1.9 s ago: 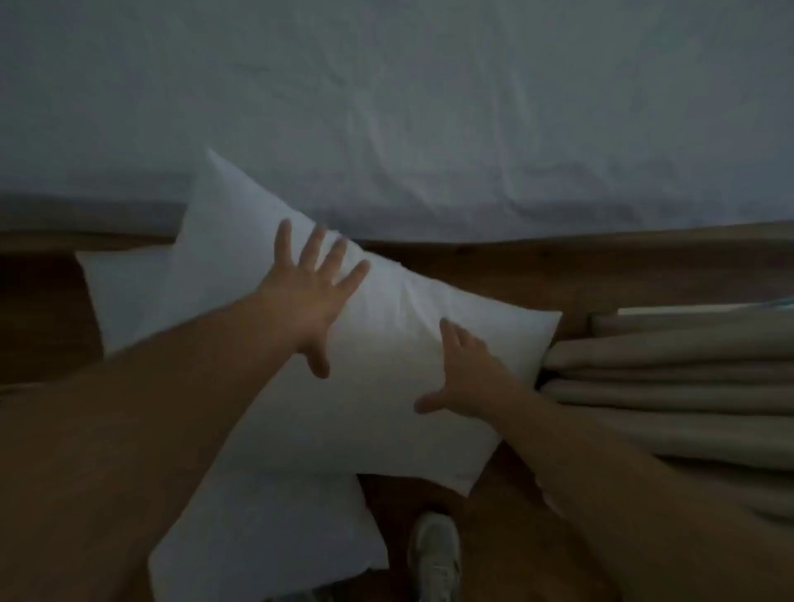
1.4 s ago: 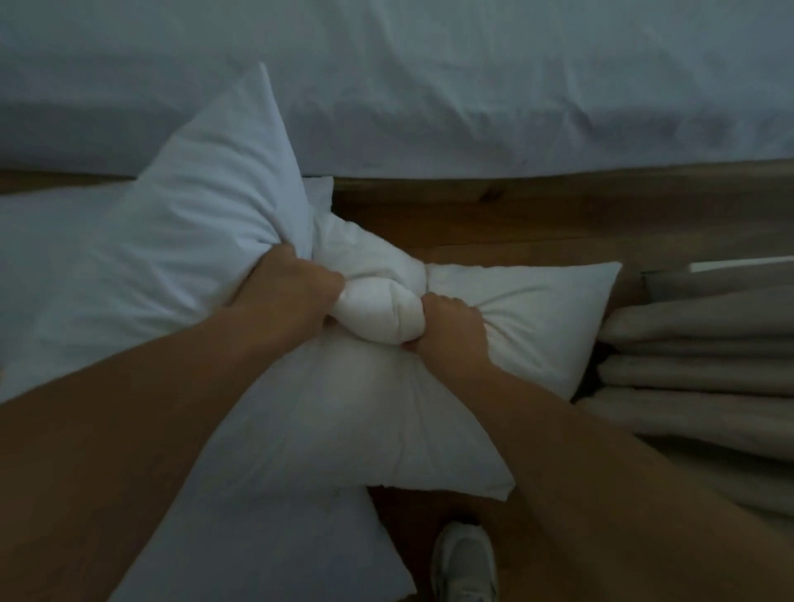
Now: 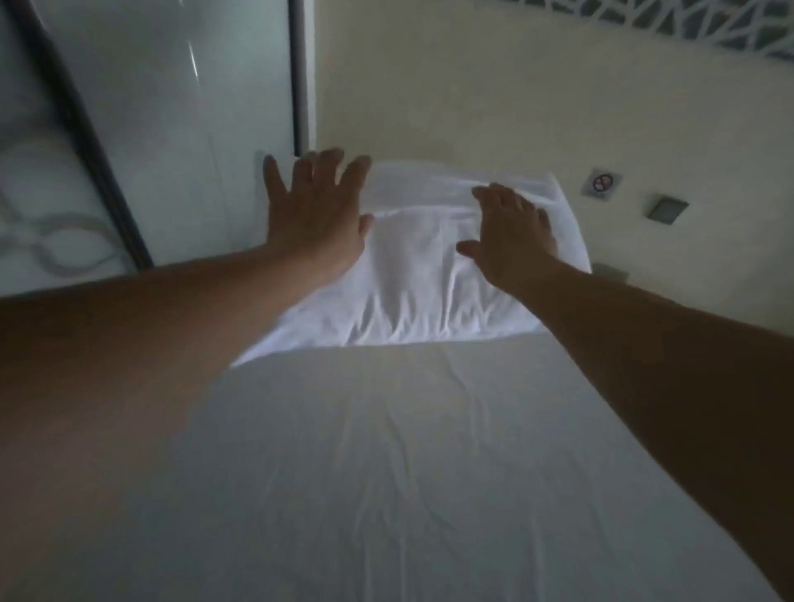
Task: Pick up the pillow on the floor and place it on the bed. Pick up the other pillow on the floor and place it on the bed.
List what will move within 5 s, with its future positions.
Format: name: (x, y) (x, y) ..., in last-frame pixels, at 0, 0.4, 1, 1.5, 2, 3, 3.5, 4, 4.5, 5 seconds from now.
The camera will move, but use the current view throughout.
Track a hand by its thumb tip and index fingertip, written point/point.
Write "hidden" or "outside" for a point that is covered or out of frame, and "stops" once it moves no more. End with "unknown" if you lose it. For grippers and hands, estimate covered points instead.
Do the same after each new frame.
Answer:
white pillow: (409, 261) (399, 272) stops
white pillow: outside outside outside outside outside outside (126, 584) (154, 526) hidden hidden
left hand: (361, 217)/(357, 157) (322, 319)/(313, 276) outside/(148, 563) outside outside outside (111, 525)/(102, 528) (219, 446)/(194, 416) (284, 309)/(265, 289) (381, 271)/(365, 253)
right hand: (461, 240)/(480, 188) (408, 325)/(423, 286) (225, 597)/(258, 510) outside outside outside (166, 471)/(166, 463) (241, 417)/(234, 393) (299, 300)/(299, 279) (389, 281)/(393, 272)

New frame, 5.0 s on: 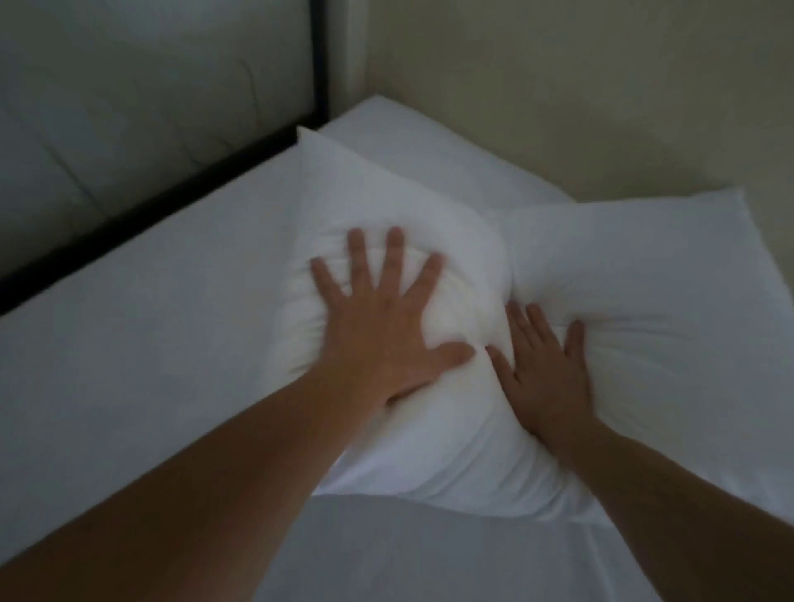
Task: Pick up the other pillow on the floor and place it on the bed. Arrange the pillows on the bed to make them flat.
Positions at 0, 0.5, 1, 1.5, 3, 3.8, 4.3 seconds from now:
white pillow: (515, 348) (515, 332) (512, 333) (527, 354) (325, 262) (319, 288) (305, 303)
left hand: (471, 340)/(430, 250) (424, 337)/(398, 279) (411, 328)/(389, 285) (385, 331)/(352, 355) (180, 260)/(139, 317) (323, 289)/(256, 238) (296, 323)/(210, 289)
right hand: (488, 351)/(506, 310) (480, 329)/(499, 299) (471, 317)/(490, 294) (583, 307)/(600, 327) (378, 46)/(421, 100) (306, 272)/(283, 217) (378, 262)/(352, 184)

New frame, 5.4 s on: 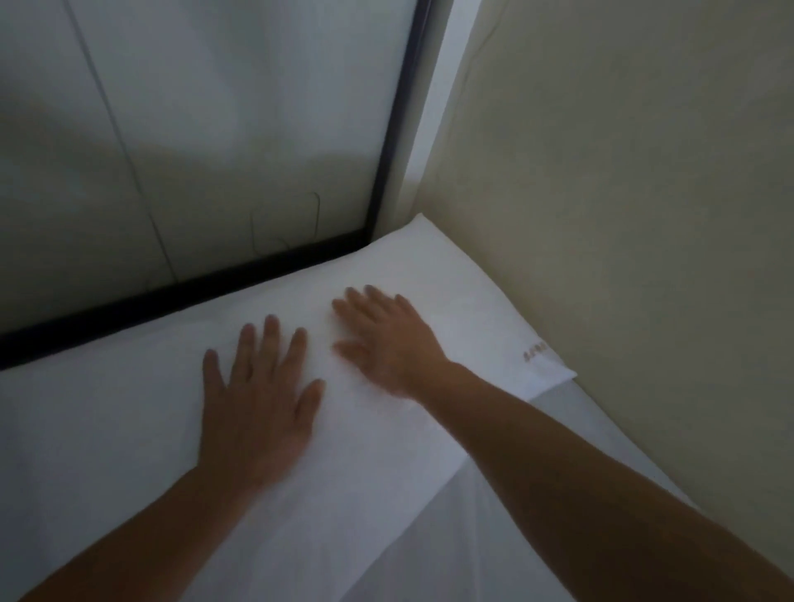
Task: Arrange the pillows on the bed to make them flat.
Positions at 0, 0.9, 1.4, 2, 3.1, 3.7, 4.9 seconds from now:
left hand: (311, 379)/(292, 327) (247, 405)/(224, 356) (192, 434)/(179, 377) (59, 488)/(61, 427) unknown
right hand: (337, 343)/(336, 302) (323, 362)/(332, 322) (356, 387)/(364, 345) (73, 521)/(88, 448) unknown

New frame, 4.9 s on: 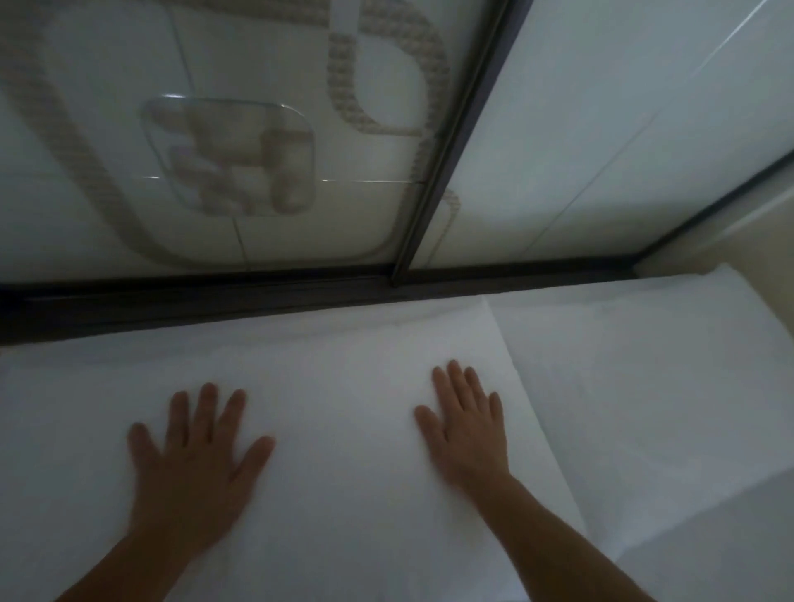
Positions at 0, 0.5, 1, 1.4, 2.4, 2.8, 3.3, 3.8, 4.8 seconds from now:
white pillow: (298, 459) (323, 441) (319, 458) (297, 462) (285, 453) (308, 429) (317, 441) (310, 455) (310, 455)
left hand: (259, 437)/(234, 388) (266, 440)/(237, 416) (248, 426)/(225, 439) (243, 406)/(219, 416) (236, 459)/(223, 407) (288, 469)/(273, 424) (286, 450)/(258, 447) (338, 465)/(342, 399) (172, 464)/(150, 401)
right hand: (425, 407)/(442, 365) (433, 382)/(460, 351) (442, 382)/(477, 364) (450, 396)/(483, 377) (462, 409)/(503, 402) (486, 389)/(495, 410) (508, 395)/(517, 389) (392, 429)/(413, 383) (303, 450)/(326, 391)

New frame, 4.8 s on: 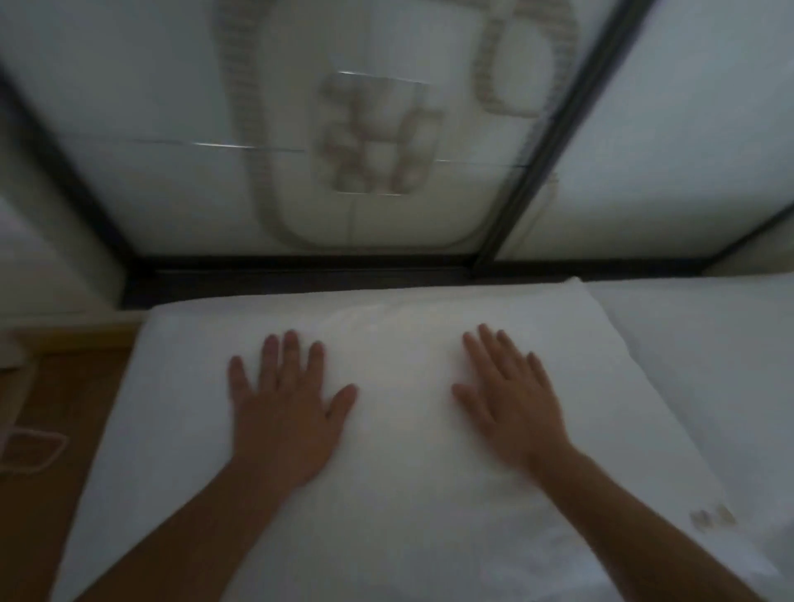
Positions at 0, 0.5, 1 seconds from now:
left hand: (348, 383)/(315, 334) (259, 505)/(215, 435) outside/(373, 535)
right hand: (463, 380)/(473, 332) (381, 465)/(382, 403) outside/(449, 503)

